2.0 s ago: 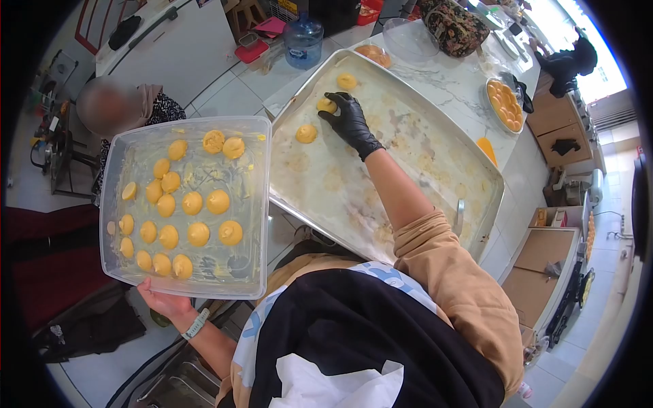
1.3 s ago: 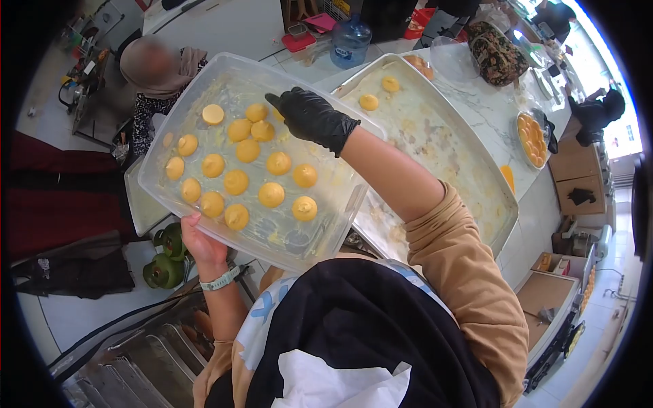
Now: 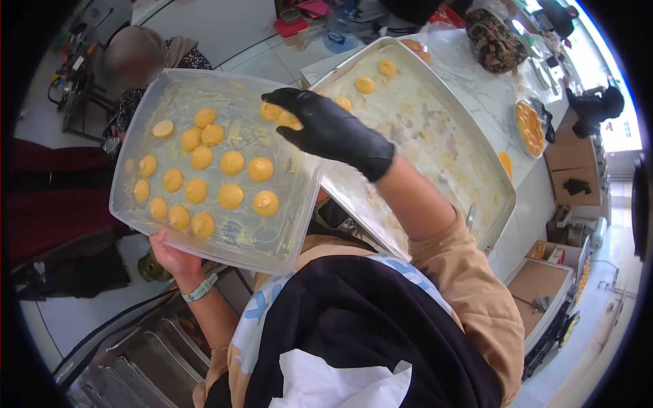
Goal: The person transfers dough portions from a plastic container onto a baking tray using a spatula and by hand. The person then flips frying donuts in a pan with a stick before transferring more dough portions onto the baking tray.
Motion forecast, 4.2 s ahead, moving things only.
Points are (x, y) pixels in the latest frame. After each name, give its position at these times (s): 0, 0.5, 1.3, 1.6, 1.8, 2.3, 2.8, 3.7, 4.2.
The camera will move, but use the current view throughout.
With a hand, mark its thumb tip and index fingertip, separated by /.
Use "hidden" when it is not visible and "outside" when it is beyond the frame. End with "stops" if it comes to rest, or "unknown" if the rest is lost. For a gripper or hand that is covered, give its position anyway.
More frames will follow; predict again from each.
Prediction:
clear plastic container: (217, 169) (218, 170) (211, 174) (219, 176) (221, 173) (221, 175) (220, 175) (220, 170) (231, 168)
yellow dough portion: (289, 119) (341, 108) (342, 166) (342, 166) (342, 166) (342, 166) (342, 166) (345, 161) hidden
yellow dough portion: (270, 110) (287, 116) (270, 117) (286, 116) (300, 116) (329, 115) (359, 116) (364, 131) (364, 131)
yellow dough portion: (205, 117) (199, 116) (187, 127) (203, 119) (213, 117) (206, 122) (201, 124) (201, 120) (222, 112)
yellow dough portion: (212, 135) (205, 133) (194, 142) (211, 137) (219, 136) (213, 138) (207, 141) (207, 137) (230, 131)
yellow dough portion: (191, 139) (184, 139) (175, 150) (188, 143) (195, 140) (191, 144) (187, 147) (187, 143) (204, 134)
yellow dough portion: (162, 130) (158, 130) (148, 146) (159, 132) (165, 125) (159, 132) (161, 137) (160, 134) (173, 118)
yellow dough portion: (172, 181) (167, 181) (163, 191) (169, 185) (173, 182) (171, 185) (169, 189) (171, 184) (179, 176)
yellow dough portion: (158, 208) (154, 211) (153, 222) (155, 215) (155, 212) (155, 216) (157, 219) (159, 214) (160, 206)
yellow dough portion: (196, 191) (189, 191) (185, 198) (193, 197) (198, 197) (195, 197) (192, 198) (195, 193) (205, 191)
yellow dough portion: (231, 196) (224, 195) (217, 199) (229, 203) (235, 204) (231, 204) (227, 201) (227, 195) (244, 201)
left hand: (160, 231)/(161, 201) (154, 231)/(157, 202) (155, 240)/(155, 213) (156, 240)/(156, 207) (158, 238)/(157, 206) (158, 237)/(158, 207) (158, 239)/(157, 211) (159, 232)/(162, 203) (166, 233)/(167, 200)
right hand: (286, 123)/(271, 99) (341, 115)/(343, 101) (347, 169)/(351, 138) (307, 146)/(293, 125) (309, 138)/(304, 133) (311, 164)/(297, 132) (364, 115)/(363, 103) (340, 174)/(343, 142) (285, 147)/(277, 117)

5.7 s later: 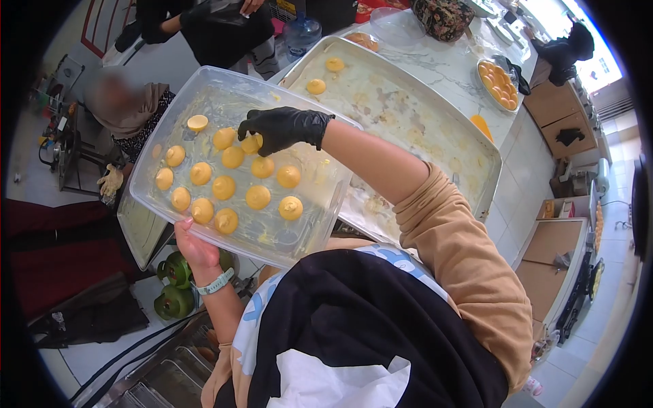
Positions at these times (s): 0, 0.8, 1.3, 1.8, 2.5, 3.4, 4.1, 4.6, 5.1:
clear plastic container: (243, 166) (236, 165) (223, 163) (221, 166) (226, 165) (257, 158) (260, 152) (206, 178) (205, 179)
yellow dough portion: (255, 138) (342, 72) (364, 97) (376, 77) (369, 78) stops
yellow dough portion: (249, 145) (350, 84) (356, 98) (357, 99) (356, 99) hidden hidden (349, 104) (349, 104)
yellow dough portion: (225, 139) (209, 141) (189, 149) (188, 154) (192, 149) (258, 122) (318, 159) (355, 183) (351, 175)
yellow dough portion: (197, 123) (182, 134) (163, 147) (162, 153) (165, 148) (244, 98) (278, 87) (342, 173) (341, 173)
yellow dough portion: (200, 173) (193, 177) (183, 184) (182, 188) (183, 184) (222, 163) (225, 158) (165, 199) (163, 200)
yellow dough portion: (181, 199) (177, 203) (174, 211) (174, 214) (176, 211) (201, 188) (201, 181) (159, 228) (157, 227)
yellow dough portion: (223, 187) (214, 186) (203, 189) (202, 193) (205, 190) (247, 178) (249, 174) (187, 203) (183, 203)
yellow dough portion: (258, 197) (247, 190) (232, 187) (230, 192) (234, 190) (281, 189) (284, 188) (216, 200) (212, 200)
left hand: (186, 221)/(187, 196) (182, 221)/(181, 200) (178, 225)/(175, 207) (176, 229)/(176, 211) (179, 225)/(177, 207) (214, 210)/(211, 189) (211, 206)/(210, 184) (164, 240)/(162, 221) (160, 240)/(156, 223)
right hand: (264, 153)/(244, 137) (343, 76)/(341, 70) (359, 105)/(358, 87) (375, 83)/(376, 67) (354, 107)/(352, 90) (261, 128)/(244, 113) (282, 95)/(275, 83) (340, 176)/(338, 167) (340, 182)/(336, 162)

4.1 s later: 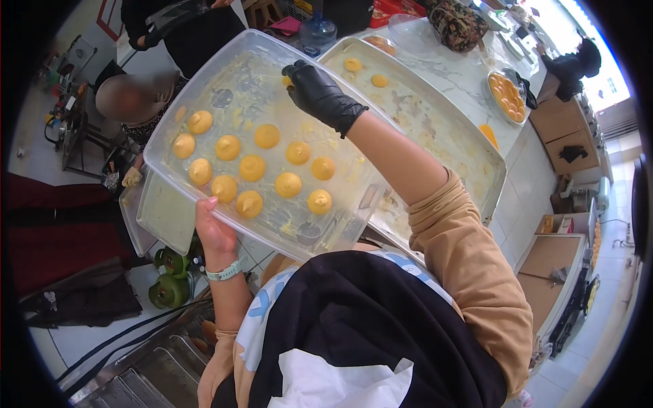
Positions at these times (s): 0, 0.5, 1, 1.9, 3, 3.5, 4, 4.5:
clear plastic container: (265, 145) (205, 169) (204, 170) (202, 163) (215, 169) (249, 153) (320, 122) (441, 161)
green-handled metal spatula: (462, 195) (462, 195) (462, 195) (462, 195) (462, 195) (462, 195) (461, 214) (506, 210)
yellow dough portion: (326, 158) (362, 188) (359, 179) (370, 145) stops
yellow dough portion: (288, 81) (347, 174) stops
yellow dough portion: (228, 148) (161, 189) (158, 189) (158, 186) (165, 180) (209, 156) (265, 115) (423, 138)
yellow dough portion: (200, 171) (152, 219) (150, 218) (150, 215) (153, 211) (183, 181) (241, 138) (397, 136)
yellow dough portion: (252, 167) (183, 194) (179, 194) (178, 191) (190, 189) (233, 175) (286, 136) (428, 164)
yellow dough portion: (288, 185) (214, 194) (210, 193) (208, 190) (225, 192) (269, 191) (320, 154) (440, 192)
left hand: (209, 199)/(210, 175) (156, 232)/(156, 211) (152, 231)/(150, 213) (151, 229)/(151, 210) (157, 230)/(154, 204) (193, 211)/(191, 185) (242, 164)/(248, 138) (401, 159)/(399, 150)
right hand: (292, 87)/(286, 74) (347, 177)/(345, 167) (346, 183)/(343, 161) (369, 154)/(375, 130) (372, 143)/(375, 131) (293, 172)/(276, 148) (458, 205)/(467, 201) (504, 212)/(506, 197)

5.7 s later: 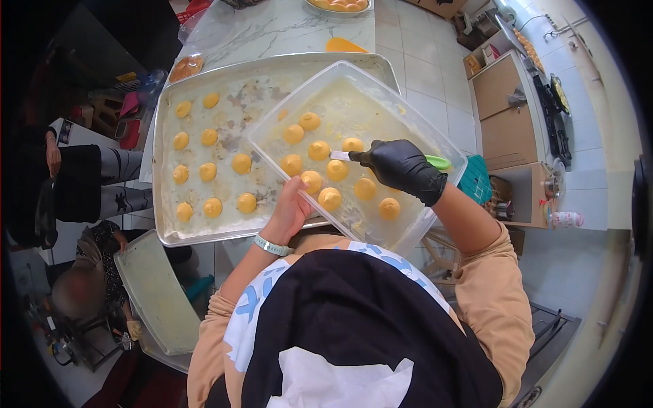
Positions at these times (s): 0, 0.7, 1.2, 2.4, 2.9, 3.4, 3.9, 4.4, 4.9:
clear plastic container: (355, 158) (352, 154) (348, 148) (371, 164) (352, 153) (363, 158) (359, 155) stops
green-handled metal spatula: (388, 159) (383, 142) (382, 147) (352, 140) (358, 141) (354, 130) (360, 103) (348, 105) (346, 106)
yellow dough portion: (319, 151) (318, 148) (315, 145) (325, 124) (305, 126) (324, 124) (318, 125) stops
yellow dough portion: (292, 164) (293, 164) (292, 161) (316, 164) (297, 163) (292, 140) (289, 142) stops
yellow dough portion: (338, 170) (337, 165) (335, 161) (360, 176) (340, 164) (352, 169) (349, 166) stops
yellow dough portion: (364, 189) (365, 181) (365, 175) (383, 198) (367, 178) (378, 187) (375, 184) stops
left hand: (304, 181)/(309, 174) (309, 179)/(285, 161) (311, 181)/(313, 176) (327, 185)/(335, 184) (317, 182)/(322, 177) (325, 188)/(330, 178) (324, 187)/(330, 176) (319, 182)/(324, 176) (318, 184)/(320, 172)
right hand: (373, 164)/(359, 159) (373, 150)/(371, 149) (370, 152)/(348, 149) (338, 147)/(322, 146) (353, 151)/(334, 156) (340, 143)/(332, 137) (354, 118)/(354, 114) (344, 123)/(346, 120) (347, 127)/(347, 123)

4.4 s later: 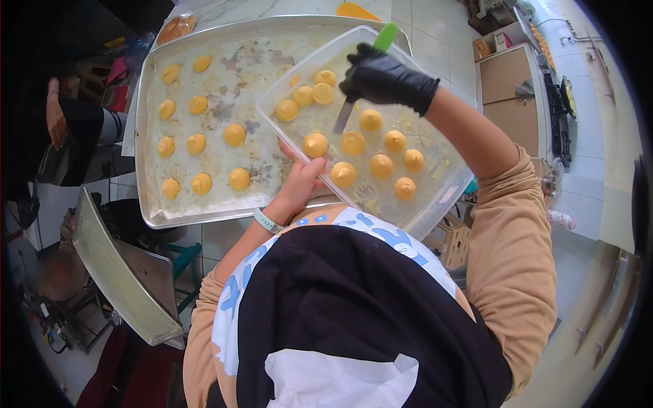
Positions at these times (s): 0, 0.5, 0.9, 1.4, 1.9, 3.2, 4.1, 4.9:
green-handled metal spatula: (364, 79) (361, 78) (351, 79) (386, 61) (400, 71) (369, 53) (350, 75) (350, 77)
yellow dough portion: (322, 94) (324, 96) (320, 96) (320, 96) (321, 97) (310, 89) (312, 95) (310, 97)
yellow dough portion: (287, 110) (287, 112) (284, 113) (284, 113) (283, 114) (277, 112) (276, 116) (276, 118)
left hand: (323, 161)/(328, 153) (322, 164)/(324, 148) (320, 159)/(324, 152) (322, 165)/(321, 147) (321, 166)/(320, 146) (315, 161)/(315, 145) stops
right hand: (355, 97)/(359, 94) (358, 102)/(358, 97) (351, 105)/(350, 99) (382, 84)/(381, 76) (392, 90)/(392, 84) (355, 78)/(360, 67) (348, 104)/(348, 97) (348, 107)/(347, 99)

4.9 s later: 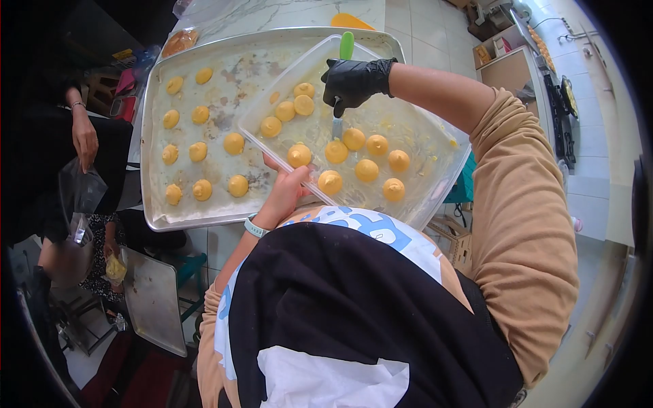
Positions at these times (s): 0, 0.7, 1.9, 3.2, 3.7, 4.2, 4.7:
green-handled metal spatula: (342, 86) (349, 91) (408, 73) (417, 92) (417, 101) (411, 109) (387, 149)
yellow dough portion: (336, 152) (337, 148) (325, 137) stops
yellow dough portion: (367, 170) (367, 167) (368, 163) (368, 169) (366, 171) (368, 164) (348, 192)
right hand: (341, 115)/(340, 107) (344, 128)/(346, 119) (392, 86)/(394, 84) (406, 112)/(407, 105) (401, 121)/(406, 115) (391, 127)/(396, 121) (373, 180)/(374, 174)

